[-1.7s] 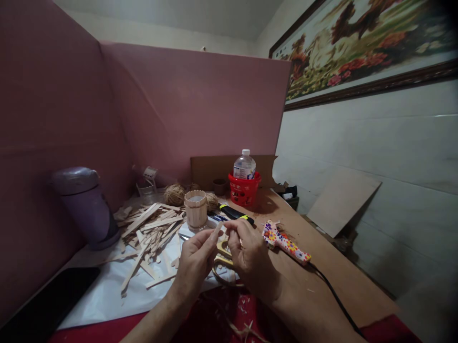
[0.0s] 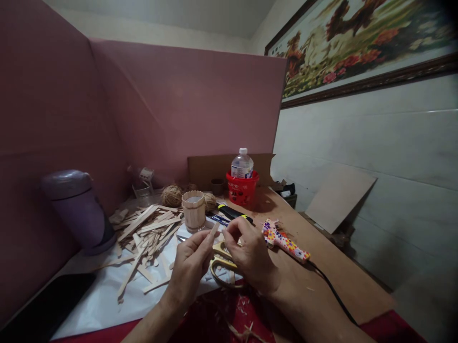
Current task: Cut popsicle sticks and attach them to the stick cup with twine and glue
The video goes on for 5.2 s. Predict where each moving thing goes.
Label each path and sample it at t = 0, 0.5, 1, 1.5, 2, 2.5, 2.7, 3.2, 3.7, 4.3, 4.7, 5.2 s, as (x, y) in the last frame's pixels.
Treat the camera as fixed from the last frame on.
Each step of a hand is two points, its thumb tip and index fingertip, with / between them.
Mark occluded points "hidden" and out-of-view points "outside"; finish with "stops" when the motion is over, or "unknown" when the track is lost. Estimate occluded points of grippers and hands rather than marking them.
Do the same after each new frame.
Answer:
short popsicle stick piece: (215, 230) (217, 232) (219, 234) (215, 230) (219, 234) (214, 230) (217, 233) (217, 231) (217, 233) (215, 233) (217, 232) (219, 238)
left hand: (216, 234)/(221, 236) (220, 239)/(225, 238) (223, 240)/(227, 245) (217, 234)/(221, 240) (222, 242)/(225, 246) (215, 233)/(215, 239) (218, 240)/(220, 243) (217, 240)/(220, 245) (218, 239)/(219, 247) (215, 236)/(214, 244) (218, 236)/(216, 243) (220, 243)/(220, 255)
right hand: (230, 229)/(228, 236) (225, 236)/(218, 237) (226, 237)/(221, 241) (227, 232)/(226, 239) (224, 238)/(220, 243) (224, 232)/(220, 241) (219, 231)/(221, 240) (218, 232)/(220, 239) (219, 233)/(221, 239) (224, 233)/(226, 238) (223, 231)/(220, 225) (222, 235)/(220, 239)

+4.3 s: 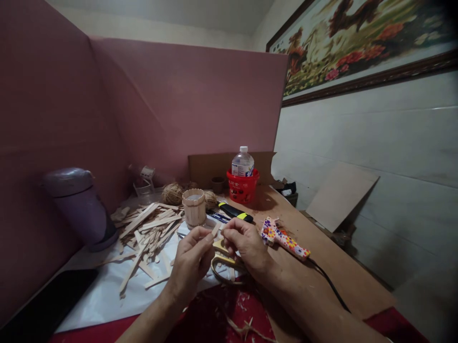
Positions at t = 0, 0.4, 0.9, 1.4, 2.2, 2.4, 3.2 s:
left hand: (215, 233)/(214, 241) (218, 233)/(216, 240) (220, 240)/(220, 252) (221, 239)/(220, 248) (217, 233)/(214, 242) (220, 238)/(218, 248) (214, 232)/(211, 245)
right hand: (223, 230)/(226, 235) (223, 228)/(220, 222) (222, 232)/(220, 236) (222, 233)/(221, 238) (221, 225)/(221, 231) stops

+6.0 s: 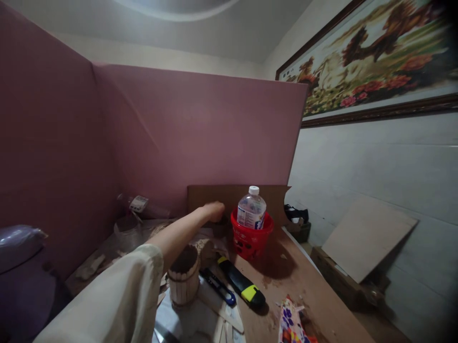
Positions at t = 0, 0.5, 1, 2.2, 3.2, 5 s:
gold-handled scissors: (168, 336) (168, 336) outside outside outside outside
flat wooden stick piece: hidden hidden (204, 201) outside outside outside
left hand: (226, 218)/(226, 213) (227, 215)/(227, 211) (198, 201)/(197, 201) outside outside outside

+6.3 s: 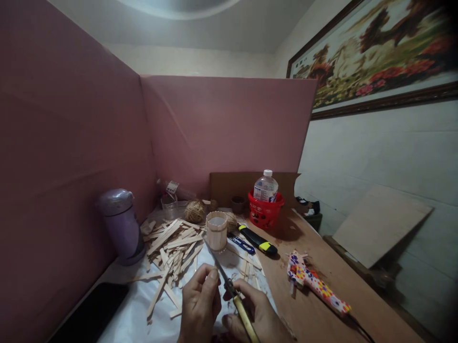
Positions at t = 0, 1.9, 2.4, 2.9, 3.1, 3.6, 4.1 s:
gold-handled scissors: (232, 290) hidden hidden hidden (256, 266) (271, 256) (273, 260)
flat wooden stick piece: (215, 268) hidden hidden (208, 196) (226, 227) (252, 277) (249, 274)
left hand: (218, 267)/(215, 289) (203, 204)/(203, 199) unknown

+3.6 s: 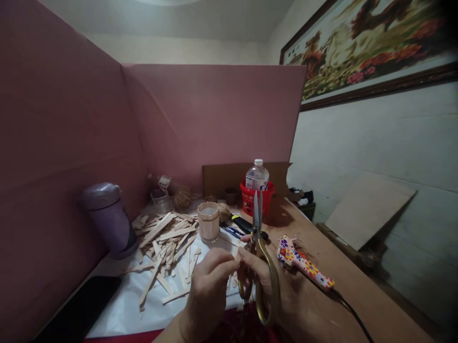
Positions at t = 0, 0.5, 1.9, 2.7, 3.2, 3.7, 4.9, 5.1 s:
gold-handled scissors: (257, 239) (258, 242) (256, 244) (232, 264) (231, 266) (229, 269) (225, 269) (225, 269)
flat wooden stick piece: (238, 259) (235, 257) (233, 259) (207, 240) (184, 228) (180, 225) (203, 239) (204, 240)
left hand: (233, 267)/(246, 266) (241, 262)/(237, 273) (245, 267)/(242, 286) (210, 241)/(211, 252) (185, 230)/(186, 241) (183, 228)/(182, 238) (204, 239)/(204, 255) (206, 240)/(206, 256)
right hand: (245, 248)/(241, 247) (236, 252)/(245, 238) (234, 253)/(242, 238) (235, 281)/(221, 268) (236, 283)/(221, 271) (236, 289)/(219, 278) (233, 292)/(214, 285) (231, 292)/(214, 286)

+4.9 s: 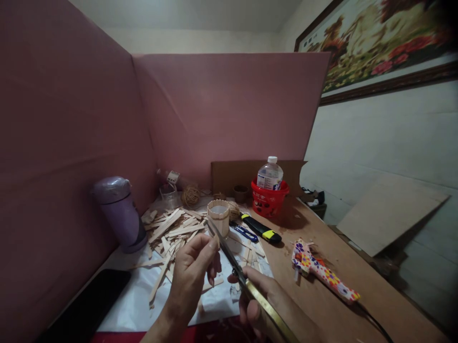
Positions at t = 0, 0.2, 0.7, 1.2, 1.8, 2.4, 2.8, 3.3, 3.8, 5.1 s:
gold-handled scissors: (240, 274) (240, 275) (241, 277) (241, 275) (242, 275) (242, 277) (240, 279) (239, 279) (240, 274) (266, 251)
flat wooden stick piece: (215, 239) (217, 240) (216, 241) (218, 240) (222, 243) (223, 244) (222, 244) (220, 245) (222, 245) (244, 277)
left hand: (217, 239)/(217, 256) (219, 241)/(219, 258) (221, 241)/(219, 258) (221, 241)/(220, 260) (222, 244)/(224, 265) (225, 243)/(226, 264) (224, 244)/(223, 265) (222, 244)/(221, 263) (226, 245)/(224, 268) (242, 276)/(242, 295)
right hand: (253, 304)/(227, 290) (251, 304)/(227, 291) (249, 304)/(230, 292) (247, 307)/(229, 292) (257, 308)/(227, 290) (252, 309)/(229, 291) (242, 316)/(230, 291) (235, 312)/(231, 293) (252, 310)/(231, 290) (250, 265)/(252, 248)

